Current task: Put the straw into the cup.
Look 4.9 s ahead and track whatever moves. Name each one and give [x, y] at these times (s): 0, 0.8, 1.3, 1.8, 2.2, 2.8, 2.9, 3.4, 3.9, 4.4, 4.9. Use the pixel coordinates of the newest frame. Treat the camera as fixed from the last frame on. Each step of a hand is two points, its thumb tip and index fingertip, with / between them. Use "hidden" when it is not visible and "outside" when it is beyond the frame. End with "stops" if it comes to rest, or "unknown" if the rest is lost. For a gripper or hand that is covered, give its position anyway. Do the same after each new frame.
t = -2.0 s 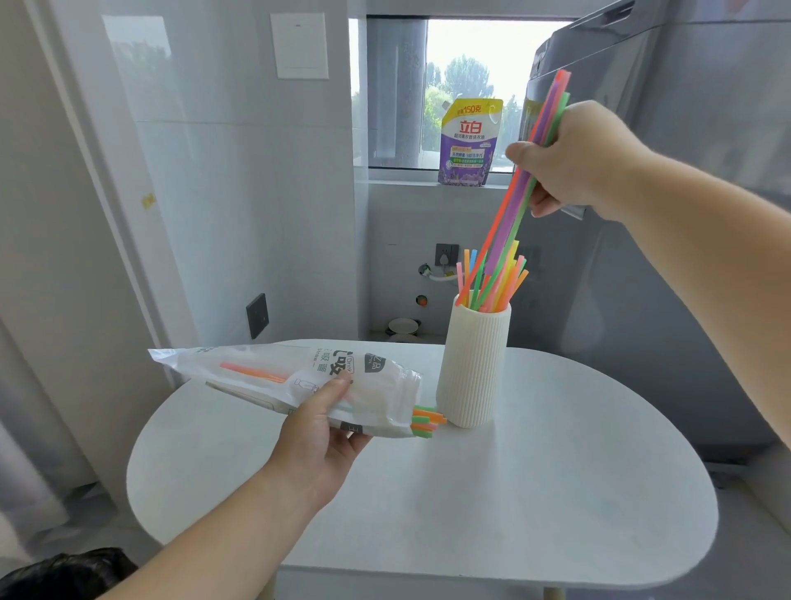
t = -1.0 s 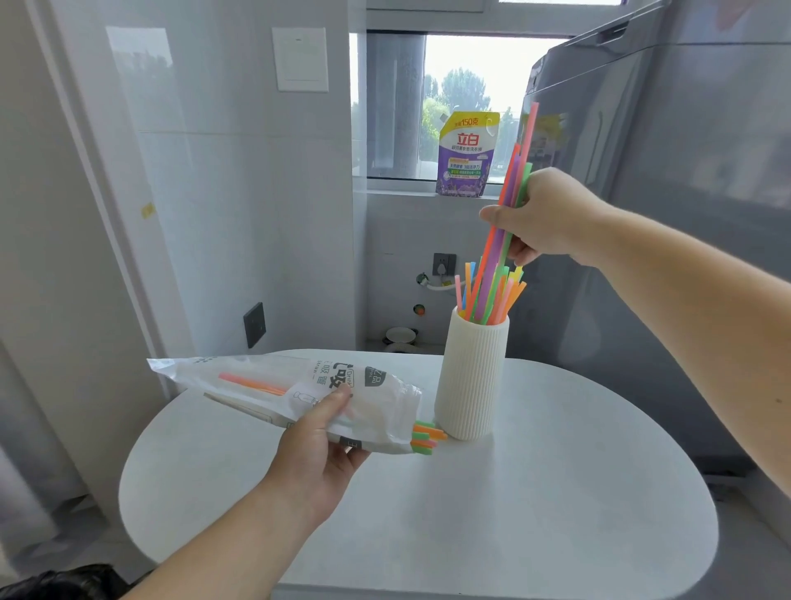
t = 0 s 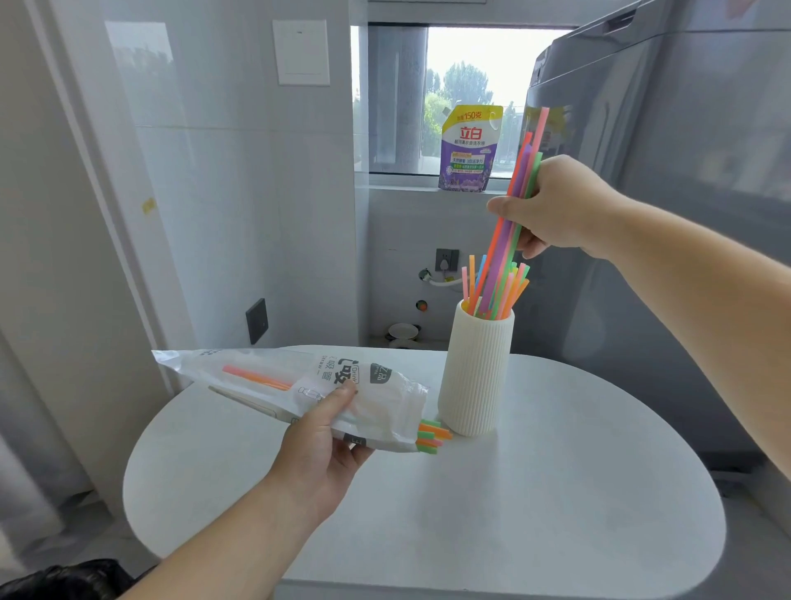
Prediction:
bunch of purple, pink, red and green straws: [509, 216] [518, 213] [553, 164] [519, 221] [522, 235] [528, 235] [521, 243] [510, 260] hidden hidden hidden
right hand: [492, 200]/[512, 215] [502, 175]/[515, 188] [561, 112]/[559, 139] [499, 196]/[517, 201] [482, 212]/[508, 193] [539, 161]/[532, 144] [530, 187]/[519, 161] [511, 216]/[510, 186] [480, 281]/[479, 260] [510, 288]/[504, 307] [445, 427]/[445, 435]

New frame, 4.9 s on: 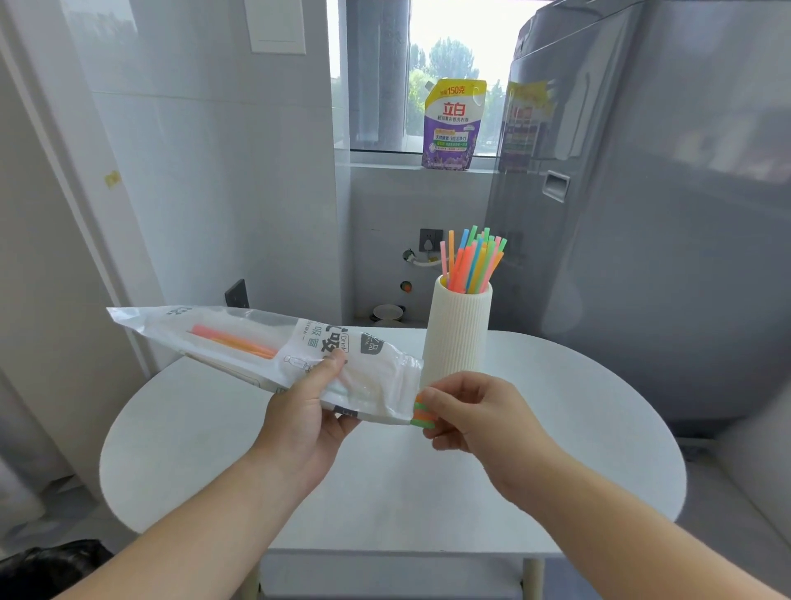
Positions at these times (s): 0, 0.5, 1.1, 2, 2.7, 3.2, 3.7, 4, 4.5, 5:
translucent plastic straw bag: [284, 358] [283, 361] [295, 366] [291, 369] [295, 369] [293, 367] [289, 365] [295, 360] [284, 363] [271, 367]
bunch of orange and green straws: [334, 386] [344, 381] [427, 354] [594, 216] [501, 231] [471, 278] hidden hidden hidden hidden
bunch of yellow, pink and orange straws: hidden hidden hidden hidden hidden hidden [325, 378] [331, 375] [355, 383] [383, 380]
left hand: [347, 352]/[344, 337] [341, 352]/[341, 338] [350, 356]/[351, 344] [348, 359]/[344, 347] [350, 363]/[347, 348] [346, 360]/[344, 346] [344, 360]/[345, 345] [350, 358]/[351, 344] [342, 358]/[340, 343] [334, 357]/[328, 343]
right hand: [422, 398]/[422, 405] [440, 393]/[436, 392] [475, 334]/[454, 338] [619, 177]/[607, 186] [489, 200]/[497, 218] [480, 222]/[494, 210] [410, 396]/[413, 404] [406, 399]/[411, 413] [431, 382]/[431, 383] [451, 376]/[456, 373]

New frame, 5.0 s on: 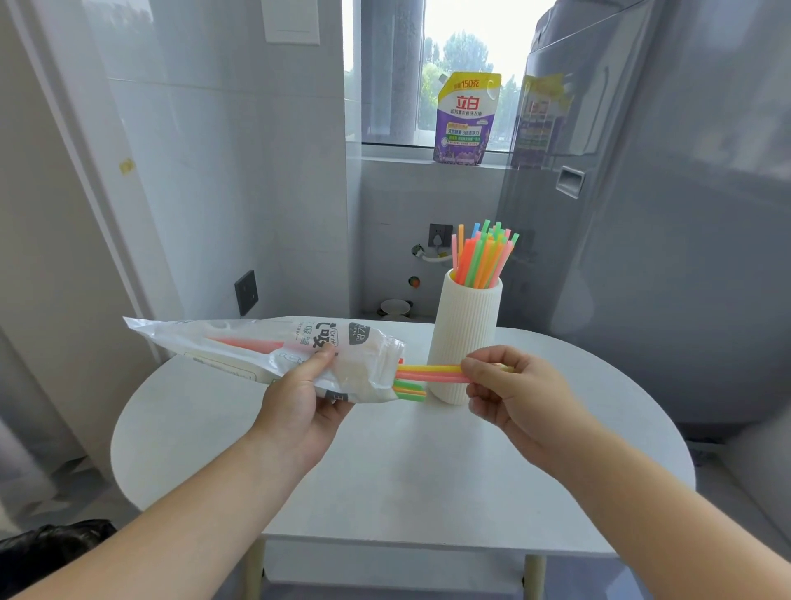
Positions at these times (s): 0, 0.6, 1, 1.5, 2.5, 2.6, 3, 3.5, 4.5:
translucent plastic straw bag: [279, 355] [287, 356] [282, 356] [270, 357] [263, 359] [264, 359] [269, 358] [273, 357] [281, 357]
bunch of yellow, pink and orange straws: [389, 371] [400, 366] [415, 358] [487, 318] [584, 277] [580, 281] [626, 245] [621, 214] [593, 165]
right hand: [458, 369]/[463, 367] [450, 354]/[441, 351] [461, 340]/[445, 339] [536, 285]/[518, 295] [644, 228]/[625, 246] [640, 233]/[621, 250] [723, 174]/[700, 197] [713, 122]/[687, 149] [633, 79]/[621, 114]

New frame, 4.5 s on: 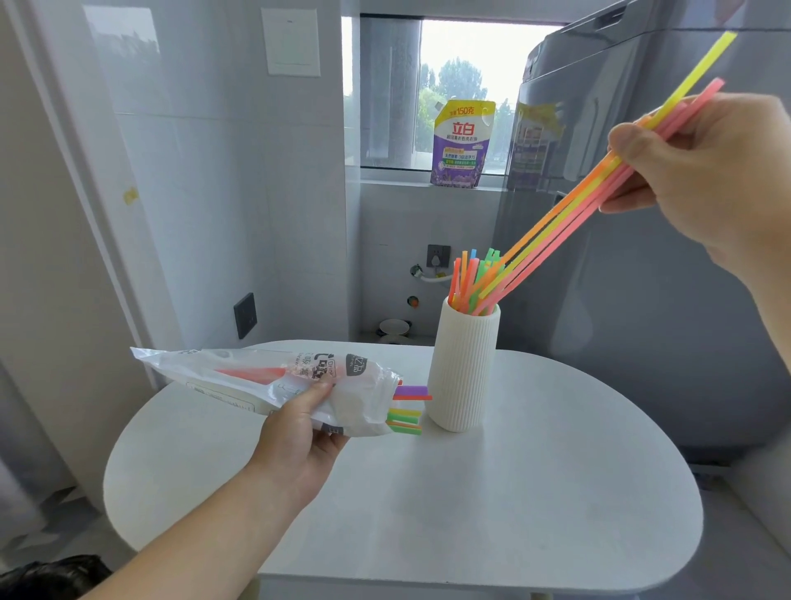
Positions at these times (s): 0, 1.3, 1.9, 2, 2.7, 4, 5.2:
translucent plastic straw bag: [279, 386] [284, 384] [295, 381] [296, 382] [277, 372] [288, 383] [276, 383]
bunch of yellow, pink and orange straws: [587, 198] [488, 283] [483, 287] stops
bunch of purple and red straws: [331, 384] [333, 385] [339, 387] [339, 387] [358, 381] [415, 377] [607, 206]
left hand: [337, 376]/[330, 360] [340, 376]/[339, 362] [350, 380]/[350, 366] [351, 381]/[349, 365] [339, 370]/[336, 353] [350, 371]/[349, 357] [335, 374]/[330, 359]
right hand: [622, 120]/[613, 153] [468, 252]/[500, 219] [421, 389]/[420, 380] [426, 393]/[416, 387] [438, 401]/[451, 401] [453, 362]/[444, 360] [612, 176]/[606, 189]

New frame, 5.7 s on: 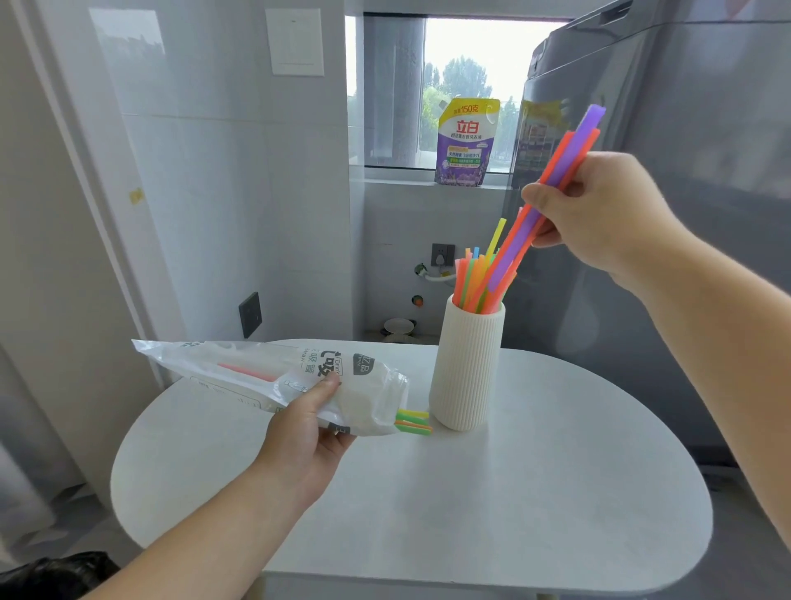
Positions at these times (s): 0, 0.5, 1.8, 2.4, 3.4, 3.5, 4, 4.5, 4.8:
translucent plastic straw bag: [284, 381] [289, 381] [292, 381] [291, 362] [281, 374] [283, 374] [291, 381] [282, 385] [259, 383]
bunch of purple and red straws: [538, 210] [492, 267] [492, 296] stops
bunch of yellow, green and orange straws: [334, 398] [338, 401] [341, 403] [350, 399] [382, 403] [386, 404] [412, 403] [435, 388] [482, 366]
left hand: [344, 375]/[339, 361] [345, 377]/[342, 362] [349, 378]/[346, 363] [357, 368]/[353, 352] [346, 371]/[342, 356] [347, 370]/[344, 357] [355, 376]/[354, 363] [347, 374]/[346, 362] [328, 371]/[326, 361]
right hand: [532, 182]/[533, 191] [472, 253]/[498, 268] [482, 256]/[490, 229] [428, 419]/[421, 431] [472, 396]/[468, 401] [475, 389]/[474, 397] [459, 378]/[446, 382] [498, 354]/[469, 362] [544, 328]/[516, 348]

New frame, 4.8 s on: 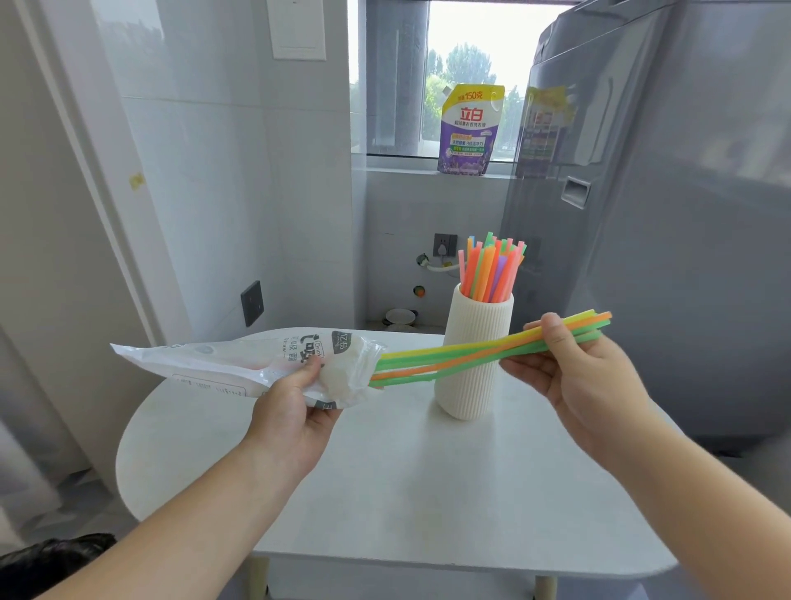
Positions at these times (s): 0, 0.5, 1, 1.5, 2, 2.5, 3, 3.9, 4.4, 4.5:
translucent plastic straw bag: [262, 369] [260, 369] [281, 371] [282, 368] [283, 368] [283, 367] [287, 366] [290, 367] [285, 366] [284, 365]
bunch of yellow, green and orange straws: [484, 353] [540, 332] [633, 250] [607, 212] [598, 217] [613, 200] [563, 192] [483, 276] stops
left hand: [331, 357]/[329, 347] [324, 359]/[322, 347] [340, 364]/[338, 350] [340, 364]/[337, 351] [342, 365]/[339, 350] [342, 365]/[341, 351] [341, 366]/[341, 350] [346, 367]/[346, 352] [344, 366]/[345, 351] [341, 363]/[342, 348]
right hand: [548, 314]/[519, 335] [605, 284]/[581, 308] [733, 167]/[672, 206] [663, 141]/[642, 173] [648, 146]/[634, 176] [664, 119]/[657, 154] [577, 125]/[582, 150] [458, 235]/[481, 159] [502, 220]/[504, 220] [514, 263]/[505, 295]

